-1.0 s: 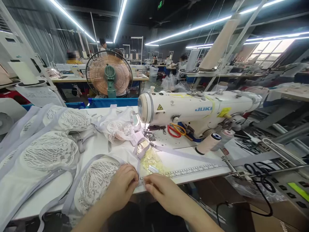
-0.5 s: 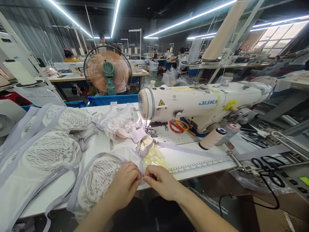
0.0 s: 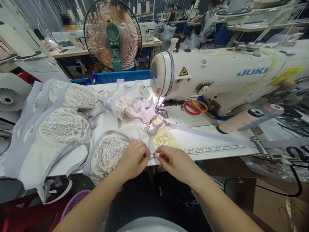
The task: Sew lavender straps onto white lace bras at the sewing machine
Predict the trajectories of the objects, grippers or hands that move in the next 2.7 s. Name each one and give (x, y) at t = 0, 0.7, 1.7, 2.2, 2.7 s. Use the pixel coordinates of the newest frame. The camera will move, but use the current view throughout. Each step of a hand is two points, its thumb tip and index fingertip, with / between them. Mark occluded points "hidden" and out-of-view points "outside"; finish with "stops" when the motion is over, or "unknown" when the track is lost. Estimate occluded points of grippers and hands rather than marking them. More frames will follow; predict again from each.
left hand: (148, 156)/(148, 159) (147, 155)/(148, 159) (145, 159)/(149, 163) (147, 154)/(147, 157) (146, 158)/(148, 145)
right hand: (160, 158)/(157, 159) (155, 153)/(148, 155) (155, 151)/(150, 151) (177, 186)/(177, 190) (168, 148)/(168, 150)

